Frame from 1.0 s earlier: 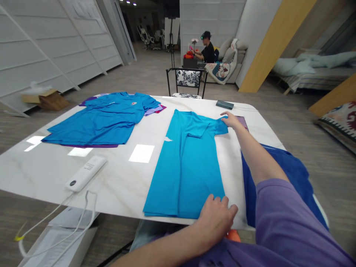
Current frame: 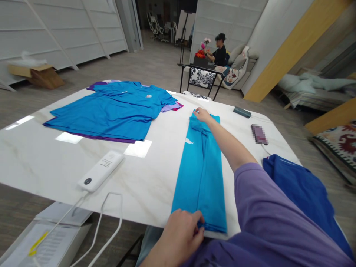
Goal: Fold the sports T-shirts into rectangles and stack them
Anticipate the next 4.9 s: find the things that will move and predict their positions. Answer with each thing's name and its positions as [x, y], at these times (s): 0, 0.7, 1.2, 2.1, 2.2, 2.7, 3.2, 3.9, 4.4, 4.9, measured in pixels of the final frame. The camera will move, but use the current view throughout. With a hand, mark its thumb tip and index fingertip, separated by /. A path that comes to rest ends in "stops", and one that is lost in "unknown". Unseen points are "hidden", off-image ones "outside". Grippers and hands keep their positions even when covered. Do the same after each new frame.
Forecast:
turquoise T-shirt with white print: [200, 169] [203, 167] [201, 164] [206, 169] [206, 169] [212, 196] [216, 192] [205, 166] [205, 166] outside
left hand: [203, 230]/[205, 227] [208, 213]/[209, 192] [207, 192]/[207, 196] [182, 231]/[188, 215] [180, 234]/[189, 217] [176, 265]/[193, 265] [203, 176]/[199, 172] [200, 149]/[197, 142] [204, 140]/[199, 139] outside
right hand: [193, 114]/[195, 113] [213, 123]/[212, 120] [216, 120]/[216, 119] [216, 194]/[212, 186] [222, 227]/[216, 209] outside/[229, 265] [255, 188]/[249, 183] [219, 150]/[221, 144] [222, 148]/[223, 146] outside

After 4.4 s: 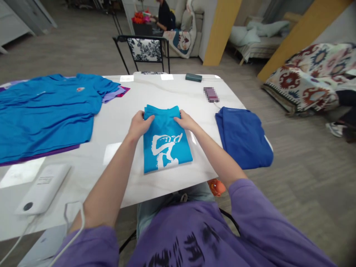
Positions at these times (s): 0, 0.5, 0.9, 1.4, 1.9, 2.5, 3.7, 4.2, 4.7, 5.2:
turquoise T-shirt with white print: [165, 139] [215, 69] [270, 131] [242, 138] [250, 133] stops
blue T-shirt with chest logos: [47, 115] [47, 115] [47, 115] [47, 115] [47, 115] [33, 116] [126, 137] [163, 138] stops
left hand: [153, 116]/[148, 116] [234, 64]/[186, 18] [262, 88]/[251, 82] [193, 117]/[185, 104] [91, 140]/[87, 137] [70, 142]/[74, 143] [167, 169]/[168, 167] [157, 146]/[158, 136] [134, 173]/[122, 161] [133, 189]/[114, 176]
right hand: [173, 117]/[176, 115] [286, 60]/[265, 57] [301, 100]/[304, 94] [240, 133]/[242, 123] [190, 125]/[187, 118] [121, 112]/[122, 110] [168, 95]/[167, 92] [196, 97]/[192, 95] [182, 104]/[186, 95] [201, 179]/[198, 155]

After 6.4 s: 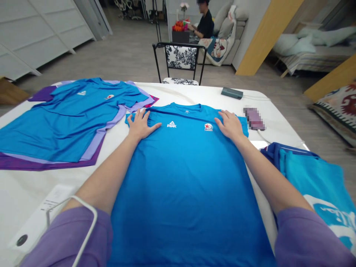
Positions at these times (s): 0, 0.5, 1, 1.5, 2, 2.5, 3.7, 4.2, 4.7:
blue T-shirt with chest logos: [186, 178] [177, 171] [188, 174] [187, 173] [187, 173] [180, 179] [209, 176] [207, 179] [205, 175]
left hand: [159, 123]/[150, 112] [157, 120]/[146, 111] [123, 108]/[128, 105] [150, 206]/[142, 183] [112, 256]/[104, 233] [101, 255]/[104, 258] [188, 248]/[191, 231] [185, 240]/[189, 211] [183, 247]/[188, 218]
right hand: [215, 119]/[217, 112] [173, 106]/[174, 102] [223, 114]/[227, 109] [230, 145]/[234, 131] [219, 201]/[220, 170] [118, 127]/[131, 125] [209, 115]/[211, 114] [199, 130]/[201, 127] [213, 123]/[214, 120]

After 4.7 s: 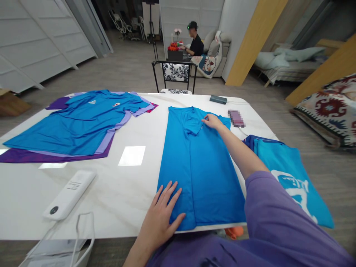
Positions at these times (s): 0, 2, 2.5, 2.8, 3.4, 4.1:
blue T-shirt with chest logos: [199, 167] [194, 169] [193, 169] [193, 165] [190, 164] [186, 166]
right hand: [203, 123]/[204, 120] [170, 106]/[171, 105] [185, 110]/[185, 110] [222, 116]/[223, 115] [224, 116]/[224, 113] [177, 99]/[181, 97]

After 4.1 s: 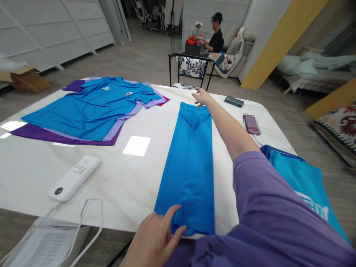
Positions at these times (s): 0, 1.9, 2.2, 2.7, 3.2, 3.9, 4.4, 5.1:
blue T-shirt with chest logos: [190, 167] [190, 155] [191, 153] [192, 154] [189, 168] [189, 186] [190, 254] [193, 154]
left hand: [181, 223]/[184, 210] [189, 204]/[197, 178] [190, 204]/[197, 177] [191, 205]/[197, 177] [200, 210]/[198, 182] [155, 238]/[170, 229] outside [189, 143]/[188, 132]
right hand: [191, 96]/[195, 94] [212, 112]/[213, 111] [210, 107]/[213, 107] [200, 108]/[202, 107] [186, 124]/[186, 122] [210, 245]/[201, 227] outside [198, 141]/[201, 133]

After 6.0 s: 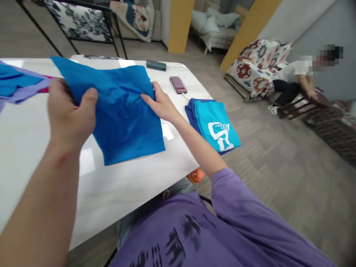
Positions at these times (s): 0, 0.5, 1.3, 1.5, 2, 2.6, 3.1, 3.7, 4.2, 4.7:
blue T-shirt with chest logos: [125, 111] [254, 110] [220, 125] [220, 126] [216, 129] [171, 109] stops
blue T-shirt with chest logos: [14, 78] [14, 78] [14, 78] [14, 78] [14, 78] [14, 78] outside outside [65, 137] [108, 142]
left hand: [101, 94]/[82, 86] [217, 68]/[200, 61] [220, 152]/[223, 141] [219, 157]/[222, 144] [219, 163]/[220, 146] outside outside outside [141, 161]/[142, 160] [131, 176]/[132, 170]
right hand: [138, 94]/[142, 91] [282, 88]/[269, 80] [218, 107]/[219, 100] [223, 105]/[223, 102] [212, 110]/[213, 103] [107, 121]/[109, 119] [0, 101]/[0, 99] outside/[7, 73] [123, 90]/[128, 89] [168, 135]/[167, 129]

